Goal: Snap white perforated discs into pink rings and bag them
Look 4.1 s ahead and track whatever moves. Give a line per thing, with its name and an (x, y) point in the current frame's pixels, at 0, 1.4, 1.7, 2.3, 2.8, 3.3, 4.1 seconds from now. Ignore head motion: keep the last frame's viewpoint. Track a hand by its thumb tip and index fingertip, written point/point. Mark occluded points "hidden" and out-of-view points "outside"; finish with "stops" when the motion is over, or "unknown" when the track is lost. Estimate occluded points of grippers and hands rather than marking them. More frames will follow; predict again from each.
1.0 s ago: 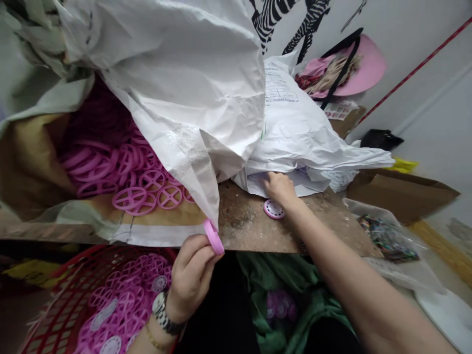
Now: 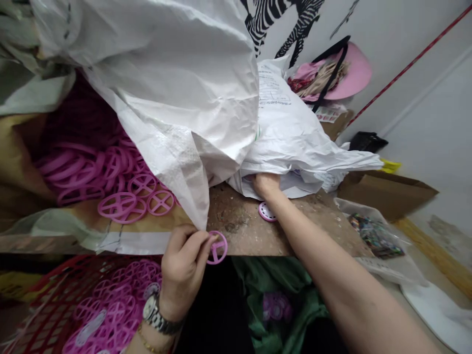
pink spoked ring: (215, 247) (236, 288) (261, 289) (246, 230) (257, 243) (262, 248) (270, 255)
white perforated disc: hidden hidden hidden (268, 199) (263, 235) (263, 244) (271, 262)
left hand: (210, 236)/(211, 236) (234, 298)/(240, 284) (265, 313)/(267, 277) (250, 241)/(239, 209) (262, 253)/(257, 218) (268, 253)/(263, 238) (270, 252)/(273, 254)
right hand: (249, 174)/(258, 159) (254, 173)/(258, 169) (263, 185)/(260, 186) (276, 197)/(277, 201) (269, 232)/(274, 235) (269, 245)/(268, 236) (277, 253)/(271, 254)

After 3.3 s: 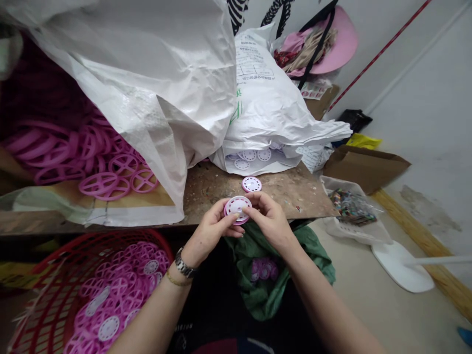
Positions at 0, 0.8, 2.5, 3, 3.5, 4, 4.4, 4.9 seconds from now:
pink ring with white disc fitted: (251, 184) (251, 184) (251, 184) (249, 223) hidden hidden hidden hidden
pink spoked ring: (237, 211) (243, 215) (249, 185) (247, 216) hidden hidden hidden hidden
white perforated disc: (237, 207) (243, 221) (249, 184) (247, 217) hidden hidden hidden hidden
pink spoked ring: hidden hidden hidden hidden (143, 181) (161, 207) (210, 232) (221, 204)
left hand: (241, 213)/(240, 204) (243, 212)/(247, 215) (235, 227)/(241, 219) (154, 201)/(156, 187) (150, 191)/(150, 190) (158, 226)/(162, 222) (201, 246)/(209, 245) (218, 217)/(222, 217)
right hand: (242, 207)/(242, 201) (248, 212)/(244, 215) (251, 183)/(254, 182) (251, 221)/(246, 205) (264, 260)/(253, 252) (253, 171)/(250, 173) (238, 164)/(252, 164) (248, 170)/(253, 173)

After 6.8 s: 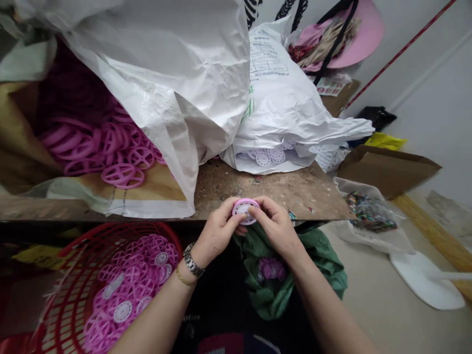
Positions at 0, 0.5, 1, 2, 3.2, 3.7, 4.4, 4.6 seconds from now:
pink spoked ring: (246, 211) (260, 193) stops
white perforated disc: (246, 211) (260, 194) (257, 192) stops
pink spoked ring: hidden hidden hidden (195, 226) (242, 196) (253, 201) (251, 204) (253, 207)
white perforated disc: hidden hidden hidden hidden (270, 176) (263, 193) (251, 209) (253, 212)
left hand: (246, 213)/(249, 203) (189, 203)/(194, 194) unknown
right hand: (249, 207)/(247, 208) (259, 189)/(258, 193) (260, 189)/(260, 186) (268, 165)/(266, 162) (275, 174)/(274, 177) (266, 190)/(267, 192) (255, 204)/(252, 203) (257, 206)/(253, 207)

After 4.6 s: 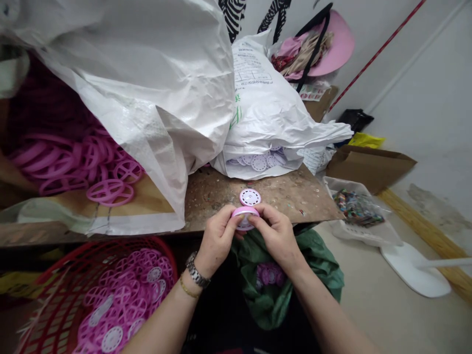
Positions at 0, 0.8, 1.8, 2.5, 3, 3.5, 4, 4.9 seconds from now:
pink spoked ring: (245, 215) (252, 206) (250, 202) stops
white perforated disc: (245, 221) (252, 205) (250, 201) stops
pink spoked ring: hidden hidden (104, 191) hidden hidden (143, 211) (205, 231) (231, 237)
white perforated disc: hidden hidden hidden hidden (253, 183) (248, 199) (240, 222) (233, 233)
left hand: (242, 214)/(245, 219) (242, 212)/(242, 202) (239, 215)/(238, 202) (126, 197)/(103, 182) (110, 192)/(111, 193) (122, 219)/(127, 218) (193, 228)/(195, 233) (229, 231)/(228, 228)
right hand: (248, 216)/(245, 216) (254, 195)/(250, 202) (255, 168)/(258, 166) (260, 169)/(257, 167) (262, 187)/(256, 184) (253, 198)/(255, 191) (245, 214)/(249, 215) (241, 247)/(234, 224)

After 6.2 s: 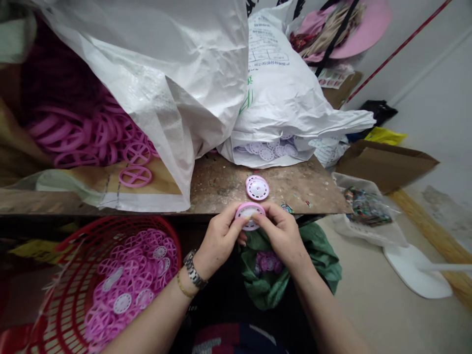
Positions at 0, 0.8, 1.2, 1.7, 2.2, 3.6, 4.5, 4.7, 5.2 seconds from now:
pink spoked ring: (255, 186) (255, 186) (250, 191) (256, 184) (294, 249) hidden hidden hidden hidden
pink spoked ring: (257, 189) (257, 189) (250, 190) (255, 189) (294, 256) hidden hidden hidden hidden
pink spoked ring: (250, 213) (254, 184) (250, 187) (252, 192) (292, 258) hidden hidden hidden hidden
white perforated disc: (250, 217) (254, 183) (250, 186) (251, 193) (290, 259) hidden hidden hidden hidden
pink spoked ring: (136, 176) (136, 176) (136, 176) (136, 176) (136, 176) (136, 176) (142, 179) (201, 214) (239, 191)
left hand: (249, 217)/(254, 208) (252, 197)/(247, 179) (250, 197)/(247, 180) (251, 201)/(250, 175) (258, 209)/(259, 186) (227, 233)/(244, 224) (155, 190)/(129, 162) (207, 225)/(194, 195) (243, 200)/(237, 171)
right hand: (253, 212)/(252, 215) (254, 185)/(253, 178) (249, 187)/(252, 179) (252, 191)/(254, 175) (294, 258)/(290, 236) (273, 302)/(263, 288) (259, 263)/(247, 255) (274, 205)/(264, 202) (261, 156)/(268, 152)

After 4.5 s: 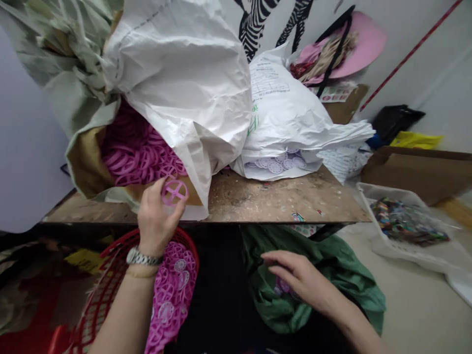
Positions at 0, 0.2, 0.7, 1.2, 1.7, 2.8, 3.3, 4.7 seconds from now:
pink spoked ring: (174, 192) (219, 218) (250, 200) (250, 201) (258, 206) (272, 212) (267, 207) (273, 196)
white perforated disc: hidden hidden hidden (270, 178) (274, 201) (272, 218) (267, 208) (273, 195)
left hand: (184, 199)/(168, 178) (224, 225)/(213, 200) (254, 207)/(247, 182) (254, 208)/(246, 183) (262, 209)/(254, 191) (272, 212)/(274, 212) (268, 213)/(266, 197) unknown
right hand: (271, 266)/(260, 259) (281, 211)/(273, 209) (270, 169)/(277, 166) (274, 175)/(274, 179) (279, 198)/(279, 204) (277, 212)/(278, 215) (271, 208)/(273, 206) (277, 175)/(274, 177)

